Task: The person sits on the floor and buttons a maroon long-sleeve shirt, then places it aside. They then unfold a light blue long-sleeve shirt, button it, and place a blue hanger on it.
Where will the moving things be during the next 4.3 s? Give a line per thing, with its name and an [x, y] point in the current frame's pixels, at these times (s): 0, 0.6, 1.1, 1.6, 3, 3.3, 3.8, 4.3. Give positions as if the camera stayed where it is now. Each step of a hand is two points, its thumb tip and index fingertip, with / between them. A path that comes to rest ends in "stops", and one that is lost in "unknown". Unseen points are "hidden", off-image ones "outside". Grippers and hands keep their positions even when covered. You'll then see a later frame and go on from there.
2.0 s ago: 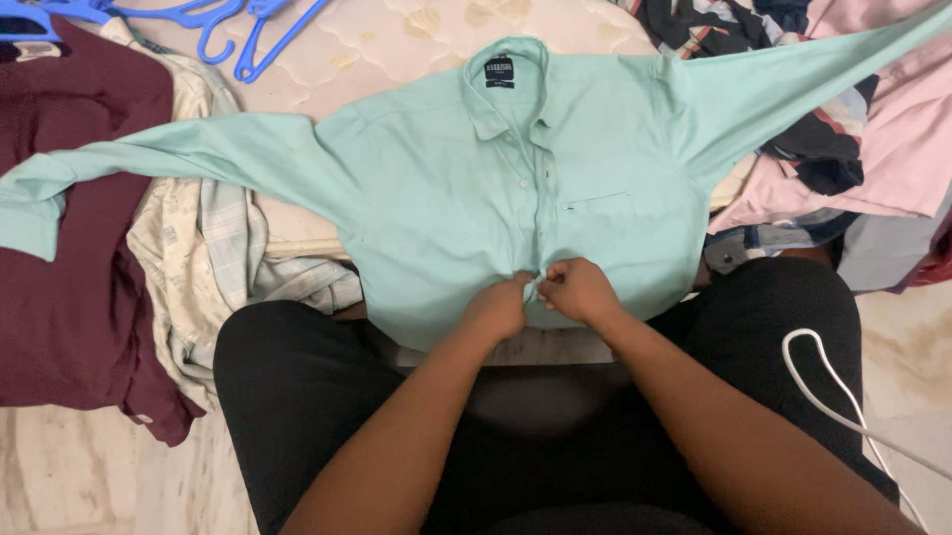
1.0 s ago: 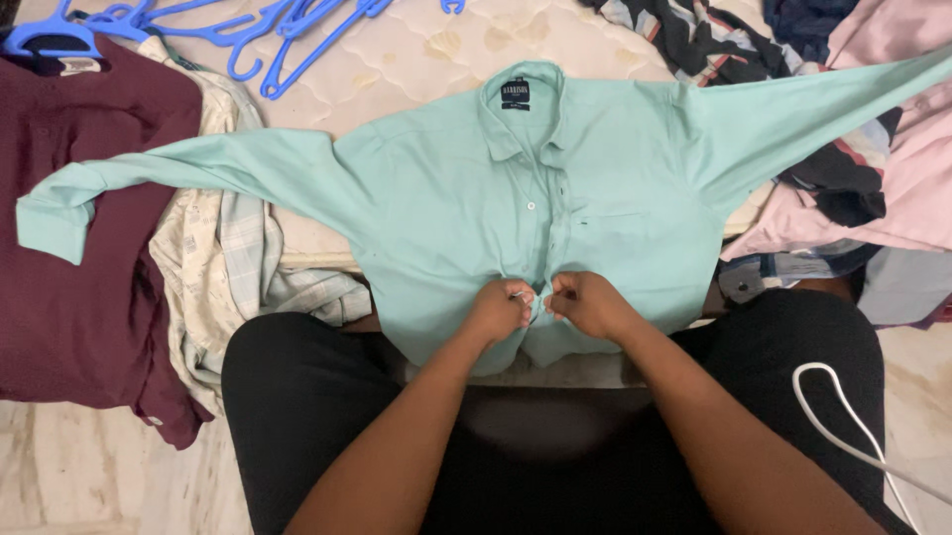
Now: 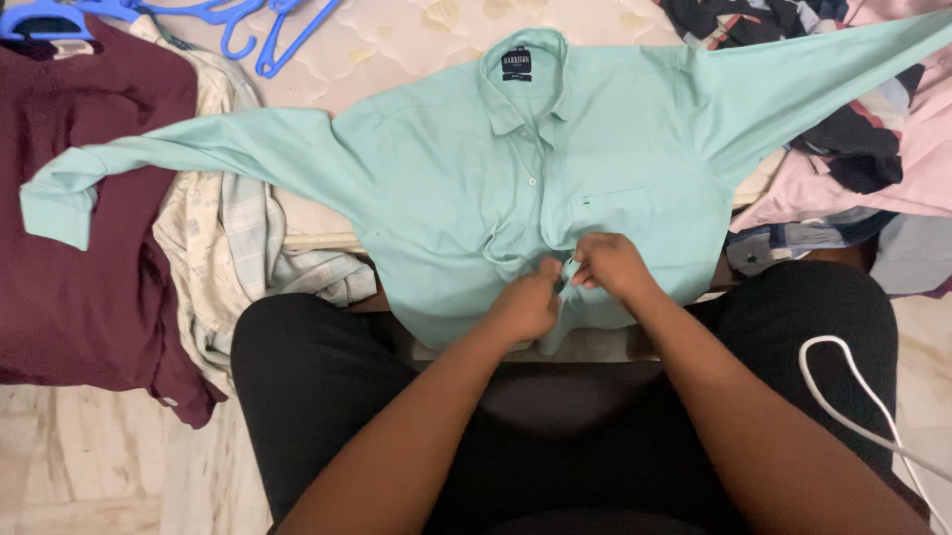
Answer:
left hand: [561, 300]/[554, 273] [549, 289]/[545, 290] [556, 288]/[544, 286] [543, 292]/[551, 284] [543, 281]/[541, 286] [474, 269]/[473, 267] [552, 302]/[550, 276] [540, 293]/[533, 292]
right hand: [582, 248]/[576, 258] [593, 223]/[591, 240] [544, 268]/[560, 290] [550, 275]/[571, 291] [562, 278]/[575, 288] [578, 251]/[580, 267] [594, 232]/[591, 243] [590, 223]/[588, 240]

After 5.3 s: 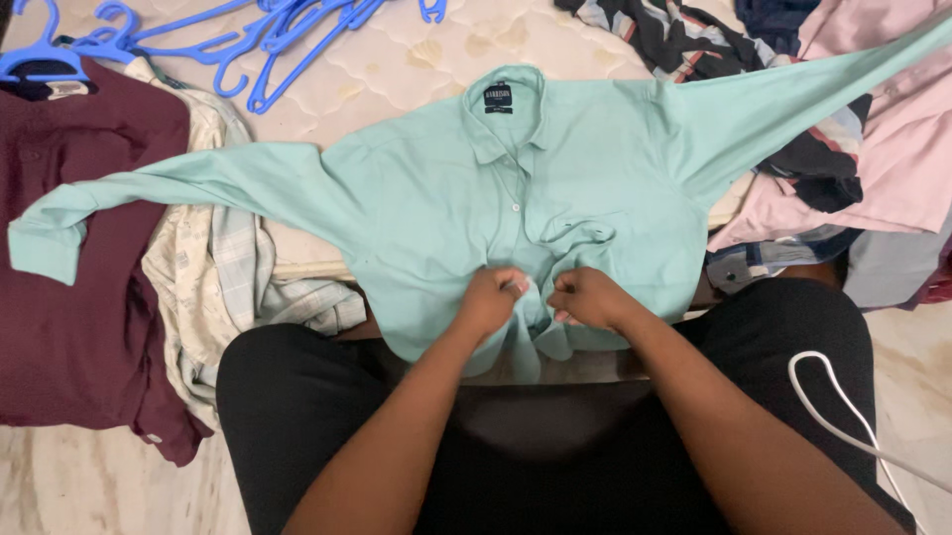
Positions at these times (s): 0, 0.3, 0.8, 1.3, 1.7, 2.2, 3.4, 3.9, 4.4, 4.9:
mint green long-sleeve shirt: [527, 223] [527, 220] [528, 238] [478, 183] [474, 160] [472, 174] [467, 157] [479, 164] [483, 166] [496, 174]
blue plastic hanger: hidden hidden outside outside outside outside outside outside outside [505, 116]
left hand: [524, 283]/[524, 286] [519, 288]/[519, 289] [313, 252]/[294, 248] [449, 179]/[413, 123] [363, 147]/[311, 105] [313, 102]/[276, 83] [330, 100]/[300, 84] [333, 113]/[303, 98] [338, 97]/[307, 78] [358, 183]/[336, 162]
right hand: [550, 297]/[559, 306] [563, 281]/[571, 295] [884, 216]/[915, 209] [520, 163]/[540, 113] [553, 82]/[590, 81] [550, 67]/[575, 86] outside outside [525, 21]/[532, 18] [572, 189]/[560, 158]

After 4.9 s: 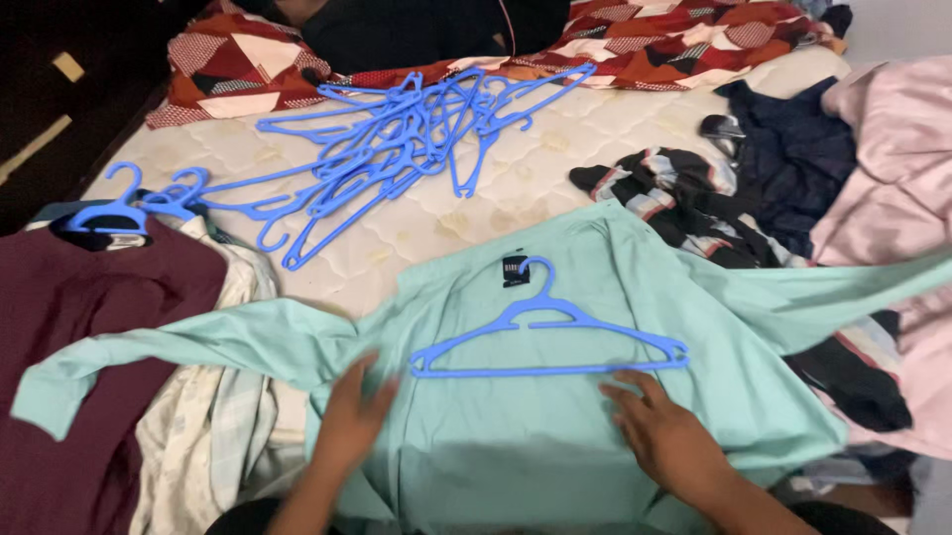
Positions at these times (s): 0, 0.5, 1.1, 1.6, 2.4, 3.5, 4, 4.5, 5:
mint green long-sleeve shirt: [535, 394] [536, 425] [527, 437] [512, 419] [540, 439] [579, 499] outside outside outside
blue plastic hanger: [546, 336] [535, 345] [577, 358] [546, 354] [546, 358] outside outside [462, 505] [520, 513]
left hand: [393, 384]/[373, 359] [406, 424]/[384, 392] [396, 424]/[384, 405] [392, 350]/[371, 335] [516, 434]/[522, 422] outside outside [431, 521]/[439, 489] outside/[518, 495]
right hand: [618, 420]/[604, 385] [621, 399]/[645, 351] [650, 447]/[678, 402] [647, 415]/[642, 411] [646, 385]/[640, 381] outside [644, 474]/[652, 461] outside/[634, 506] outside

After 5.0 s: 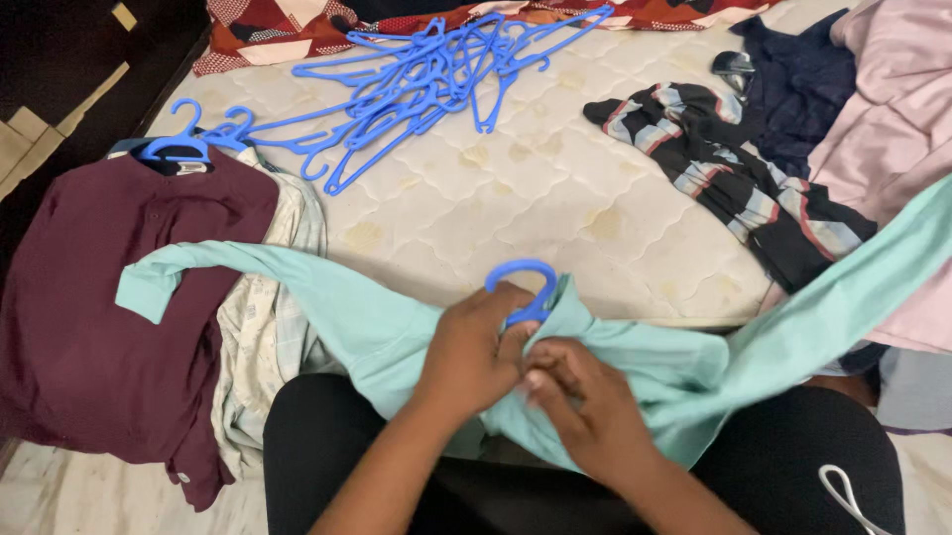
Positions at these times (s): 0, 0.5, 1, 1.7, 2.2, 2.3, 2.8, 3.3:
mint green long-sleeve shirt: [543, 386] [552, 357] [529, 391] [530, 400] [530, 386] stops
blue plastic hanger: [524, 315] [572, 268] [535, 292] stops
left hand: [526, 328]/[523, 303] [569, 237]/[555, 216] [511, 391]/[497, 365] [490, 357]/[488, 345] [495, 338]/[485, 339] [492, 349]/[484, 348] [522, 374]/[516, 367] [520, 366]/[510, 345]
right hand: [536, 378]/[538, 358] [642, 297]/[665, 257] [601, 326]/[610, 311] [605, 380]/[601, 302] [595, 352]/[601, 294] [596, 348]/[603, 291] [594, 345]/[603, 284] [632, 338]/[690, 323]

